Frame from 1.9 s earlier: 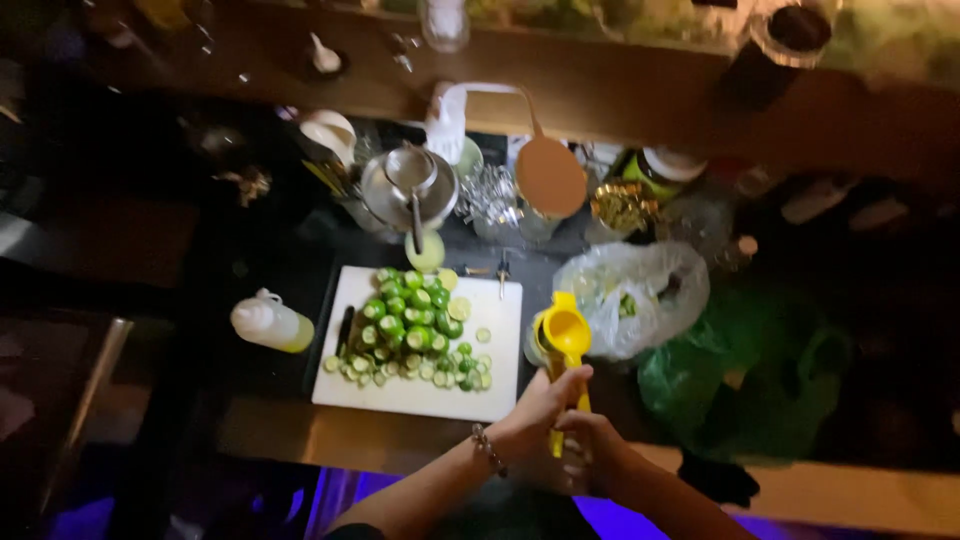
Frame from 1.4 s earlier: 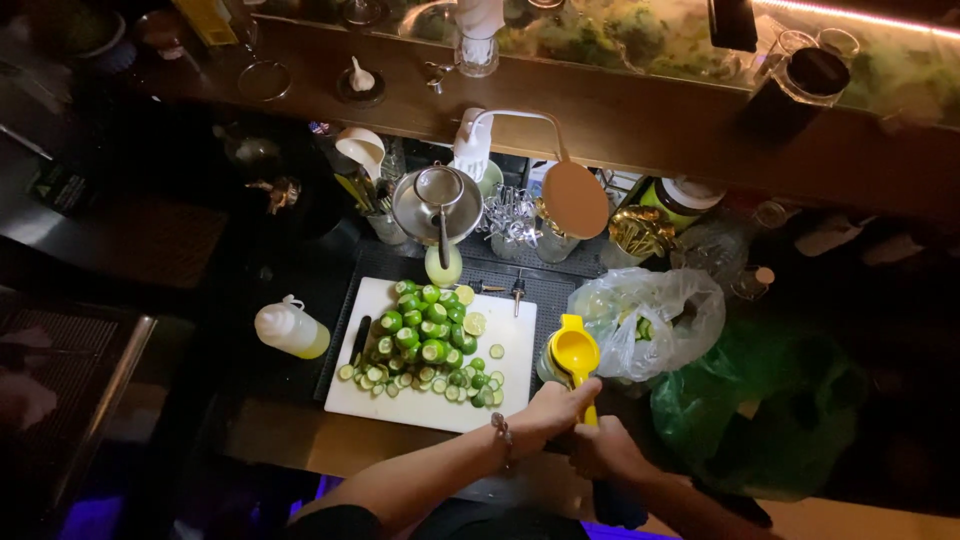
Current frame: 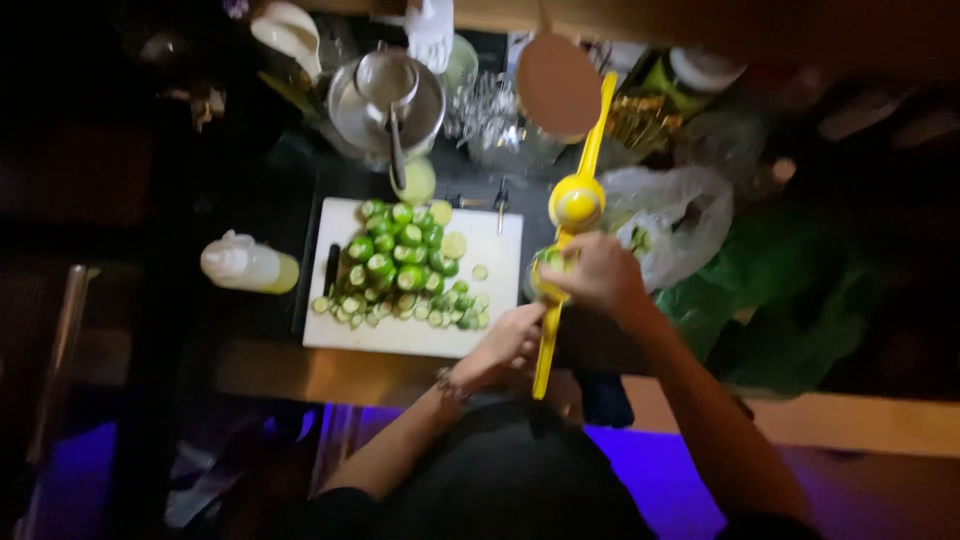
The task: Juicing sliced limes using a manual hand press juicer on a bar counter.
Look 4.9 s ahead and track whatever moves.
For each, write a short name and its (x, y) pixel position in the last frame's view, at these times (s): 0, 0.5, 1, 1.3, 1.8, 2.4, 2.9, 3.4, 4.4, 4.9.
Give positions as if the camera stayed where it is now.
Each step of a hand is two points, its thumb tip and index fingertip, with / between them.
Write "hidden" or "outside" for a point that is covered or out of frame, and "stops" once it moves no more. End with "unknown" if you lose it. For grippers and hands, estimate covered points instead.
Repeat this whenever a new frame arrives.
yellow hand press juicer: (564, 240) (564, 244) (564, 244) (564, 244) (564, 244) (563, 244) (552, 282) (554, 277) (563, 243) (564, 249)
lime half: (447, 267) (447, 267) (461, 279) (468, 284) (563, 276) (554, 279) hidden hidden (551, 274) hidden
lime half: (554, 264) (638, 236) hidden hidden hidden hidden hidden hidden hidden hidden
left hand: (542, 301)/(544, 326) (427, 264)/(429, 257) (458, 294)/(455, 267) (474, 291)/(460, 275) (569, 289)/(545, 277) (498, 268)/(507, 290) (574, 315)/(571, 319) (574, 302)/(576, 326) (536, 294)/(538, 327) (436, 293)/(424, 261)
right hand: (584, 255)/(604, 255) (630, 252)/(655, 238) (597, 299)/(609, 285) (593, 309)/(603, 293) (585, 305)/(596, 291) (633, 142)/(595, 143) (565, 356)/(585, 332) (547, 360)/(544, 386) (546, 291)/(572, 279) (649, 245)/(674, 234)

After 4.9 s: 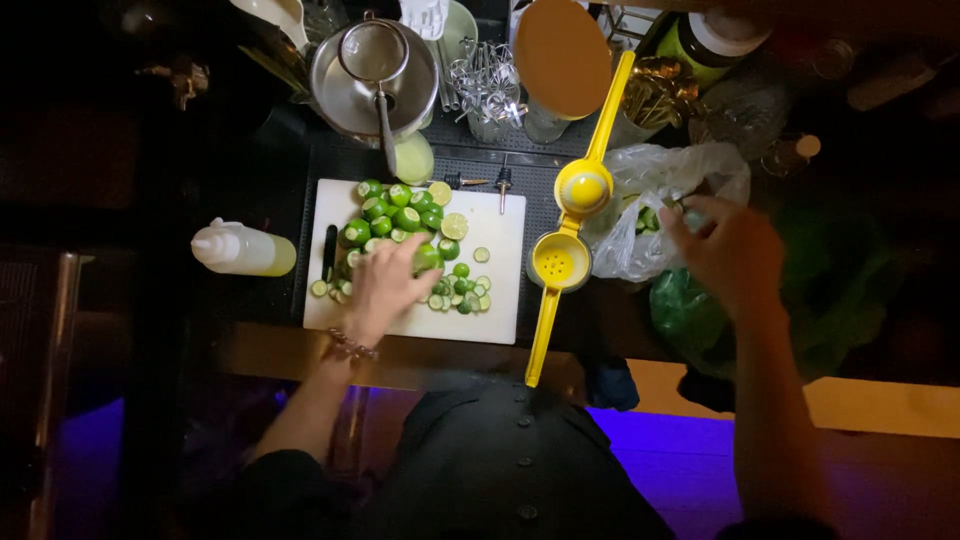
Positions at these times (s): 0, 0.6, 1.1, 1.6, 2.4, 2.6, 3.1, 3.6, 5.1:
yellow hand press juicer: (569, 226) (570, 220) (559, 261) (562, 257) (566, 264) (574, 256) (563, 226) stops
lime half: (426, 258) hidden hidden hidden hidden (554, 258) (553, 259) (682, 189) hidden
lime half: (453, 226) (453, 226) (453, 226) (453, 226) (453, 226) (453, 226) (453, 226) (453, 230) (568, 267)
left hand: (437, 273)/(424, 239) (552, 258)/(549, 255) (525, 273)/(564, 296) (578, 274)/(587, 310) (587, 296)/(578, 328) (567, 285)/(582, 319) (566, 306)/(573, 314) (453, 240)/(444, 220) (555, 194)/(547, 202)
right hand: (658, 222)/(686, 210) (589, 158)/(601, 163) (585, 234)/(579, 245) (595, 320)/(578, 321) (568, 341)/(570, 358) (587, 324)/(576, 335) (542, 264)/(567, 258) (667, 207)/(697, 192) (602, 329)/(607, 312)

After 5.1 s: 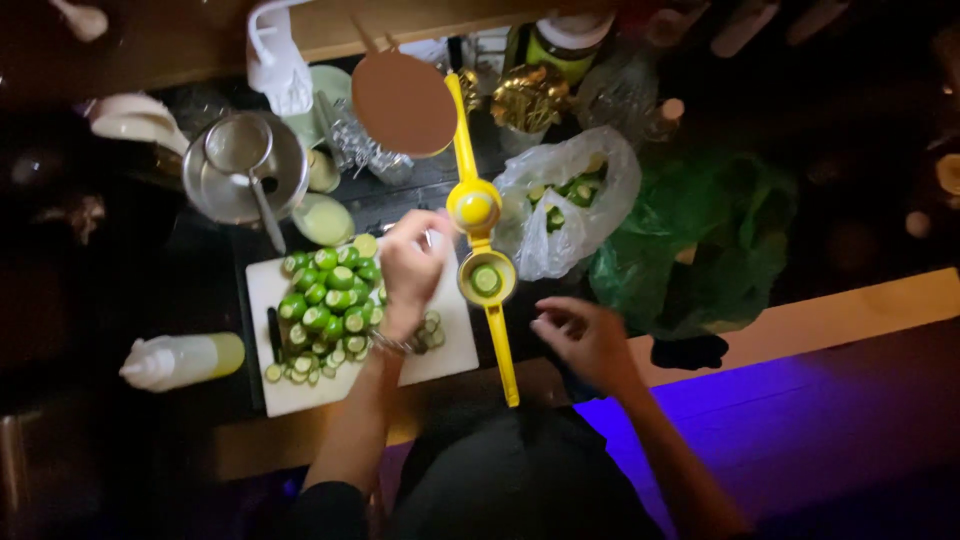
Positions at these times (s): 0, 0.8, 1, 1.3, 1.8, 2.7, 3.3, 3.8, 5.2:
yellow hand press juicer: (480, 243) (488, 278) (495, 278) (484, 273) (480, 275) (465, 245) (465, 245) (465, 245) (478, 280)
lime half: (485, 279) hidden hidden hidden hidden (461, 275) hidden hidden hidden
left hand: (448, 218)/(445, 226) (481, 317)/(463, 329) (492, 316)/(501, 319) (511, 306)/(517, 326) (506, 307)/(512, 332) (453, 308)/(467, 322) (380, 279)/(363, 273) (396, 294)/(388, 269) (433, 310)/(484, 323)
right hand: (540, 324)/(541, 306) (514, 339)/(488, 348) (513, 354)/(513, 366) (504, 342)/(495, 348) (502, 336)/(523, 339) (470, 290)/(482, 267) (539, 242)/(560, 236) (502, 345)/(514, 338) (491, 259)/(481, 248)

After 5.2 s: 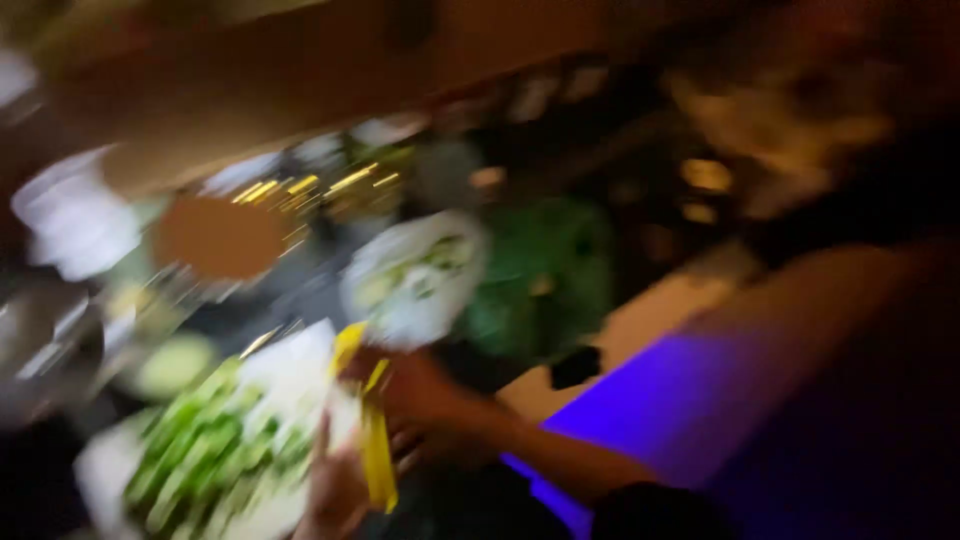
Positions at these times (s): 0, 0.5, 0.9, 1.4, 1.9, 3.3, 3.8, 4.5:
yellow hand press juicer: (365, 390) (358, 371) (368, 382) (358, 354) (348, 354) (358, 354) (364, 386) (394, 366)
lime half: (231, 420) (231, 420) (231, 420) (231, 420) (366, 381) hidden hidden hidden
left hand: (329, 434)/(389, 427) (365, 403)/(377, 413) (381, 412)/(393, 423) (395, 419)/(407, 424) (342, 428)/(356, 428) (313, 406)/(323, 415) (392, 409)/(421, 434) (411, 392)/(429, 414)

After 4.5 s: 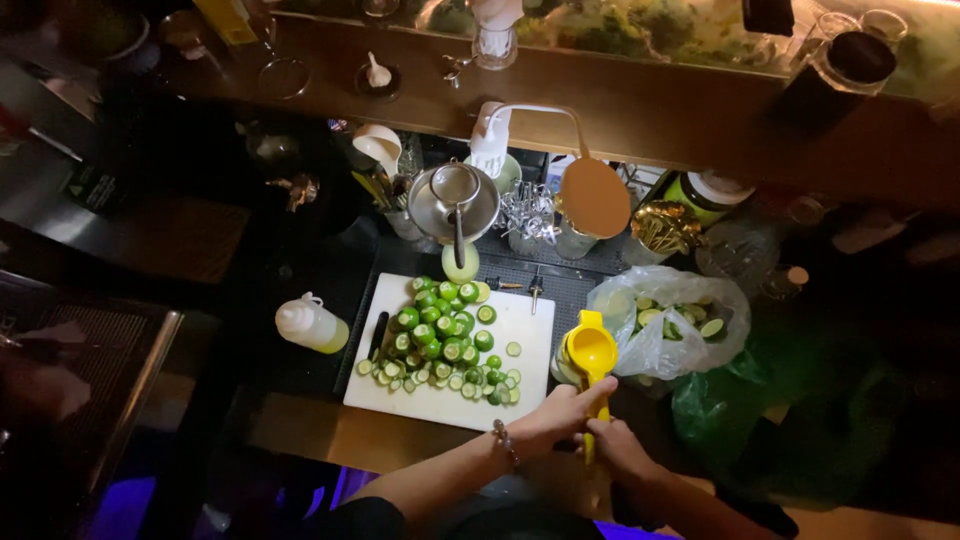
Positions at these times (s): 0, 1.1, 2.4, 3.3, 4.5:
yellow hand press juicer: (593, 355) (592, 322) (587, 328) (587, 333) (582, 358)
left hand: (609, 386)/(609, 414) (591, 396)/(594, 408) (586, 369)/(593, 353) (533, 404)/(532, 416) (584, 408)/(592, 409)
right hand: (589, 424)/(581, 435) (575, 366)/(602, 357) (626, 375)/(637, 367) (629, 256)/(617, 252) (556, 440)/(577, 427)

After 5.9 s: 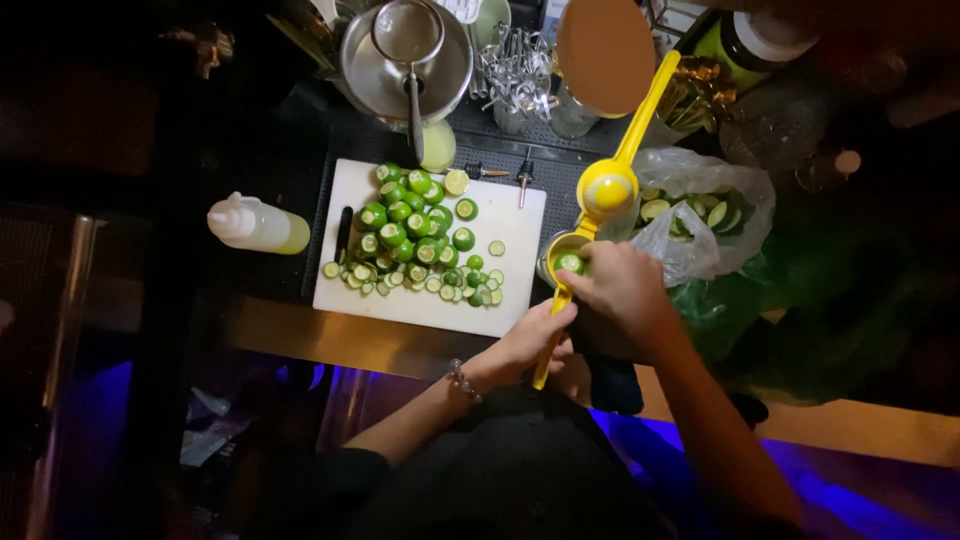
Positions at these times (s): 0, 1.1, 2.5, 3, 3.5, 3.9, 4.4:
yellow hand press juicer: (585, 229) (603, 246) (597, 262) (579, 253) (592, 220) stops
lime half: hidden (589, 285) hidden hidden (578, 254) hidden hidden
left hand: (573, 304)/(573, 316) (592, 296)/(601, 276) (614, 313)/(611, 302) (598, 288)/(592, 324) (569, 285)/(563, 307) (471, 259)/(470, 243) (458, 259)/(458, 235)
right hand: (563, 267)/(584, 251) (634, 269)/(648, 252) (578, 346)/(569, 341) (579, 322)/(588, 339) (582, 248)/(588, 236) (597, 239)/(628, 230) (669, 243)/(698, 223)

